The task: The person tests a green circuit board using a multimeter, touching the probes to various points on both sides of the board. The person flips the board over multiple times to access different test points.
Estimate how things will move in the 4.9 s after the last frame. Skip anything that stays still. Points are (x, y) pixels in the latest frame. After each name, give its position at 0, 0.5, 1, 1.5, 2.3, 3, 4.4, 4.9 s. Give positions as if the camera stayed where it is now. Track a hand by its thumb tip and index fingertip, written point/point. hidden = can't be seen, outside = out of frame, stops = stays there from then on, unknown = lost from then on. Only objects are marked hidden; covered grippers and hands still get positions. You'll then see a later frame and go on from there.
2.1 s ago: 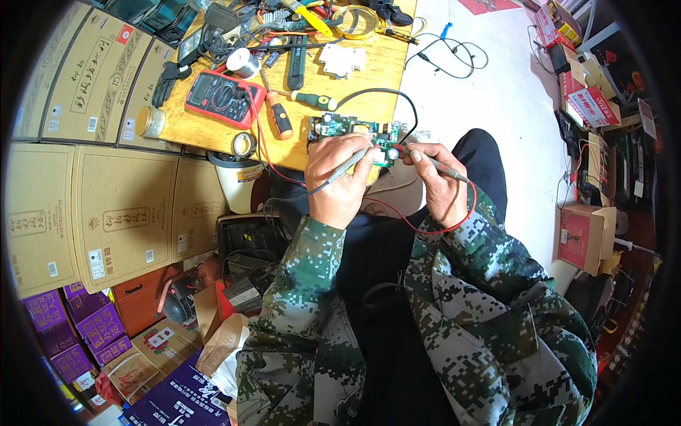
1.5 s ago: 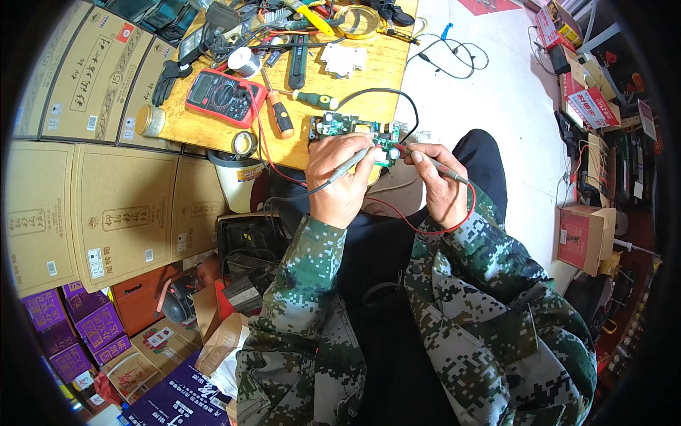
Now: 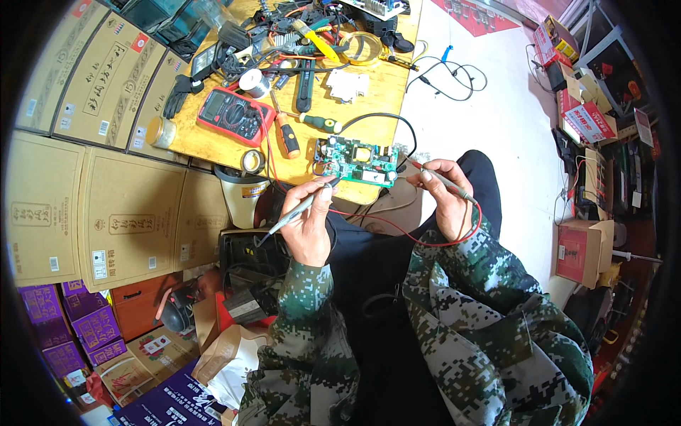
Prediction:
gray probe with red lead: (444, 181) (444, 183) (418, 181) (417, 182) (420, 184) (419, 183) (421, 177) (425, 181)
left hand: (324, 190)/(320, 182) (311, 194)/(326, 186) (312, 198)/(328, 191) stops
right hand: (428, 173)/(425, 167) (419, 175)/(418, 159) (387, 196)/(396, 149) (391, 196)/(397, 155) (390, 197)/(401, 154) (390, 197)/(400, 155) (389, 198)/(403, 150) (385, 203)/(408, 150)

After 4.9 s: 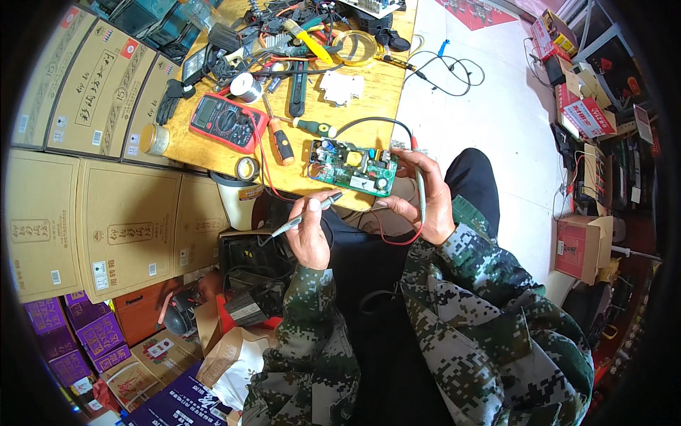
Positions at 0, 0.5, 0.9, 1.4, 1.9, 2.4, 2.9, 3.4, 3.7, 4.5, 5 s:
green circuit board: (353, 167) (353, 167) (354, 165) (353, 164) (347, 161) (344, 170) (338, 179) (344, 175) (345, 174) (353, 172) (351, 173)
gray probe with black lead: (303, 217) (301, 219) (300, 218) (298, 218) (301, 211) (319, 205) (313, 212) (317, 210) (323, 212) (335, 217) (325, 208)
gray probe with red lead: (420, 183) (416, 182) (414, 178) (415, 176) (408, 171) (401, 184) (396, 210) (402, 200) (399, 199) stops
left hand: (310, 201)/(324, 195) (310, 201)/(325, 197) (310, 201)/(324, 199) (307, 199)/(323, 200) (321, 195)/(324, 192) (349, 197)/(341, 197) (345, 214)/(340, 204) (355, 211)/(340, 200) (362, 214)/(339, 203) (366, 220)/(341, 205) (361, 212)/(340, 200)
right hand: (381, 205)/(403, 152) (382, 205)/(406, 150) (385, 201)/(406, 150) (381, 201)/(405, 147) (367, 198)/(397, 137) (365, 212)/(388, 155) (372, 219)/(379, 183) (382, 209)/(386, 177) stops

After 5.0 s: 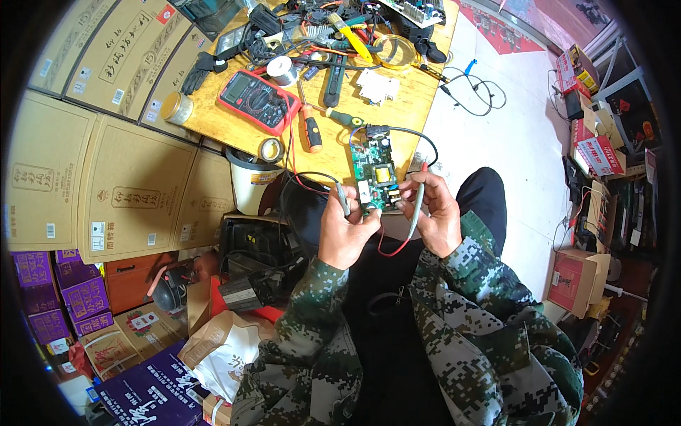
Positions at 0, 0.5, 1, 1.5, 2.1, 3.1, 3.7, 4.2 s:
gray probe with black lead: (344, 201) (349, 152) (354, 147) (353, 146) (353, 145) (351, 146) (324, 185) (335, 200)
left hand: (379, 210)/(360, 196) (358, 156)/(357, 149) (357, 151)/(357, 148) (357, 150)/(357, 148) (358, 150)/(358, 146) (361, 152)/(362, 148) (356, 181)/(350, 180) (368, 203)/(356, 193)

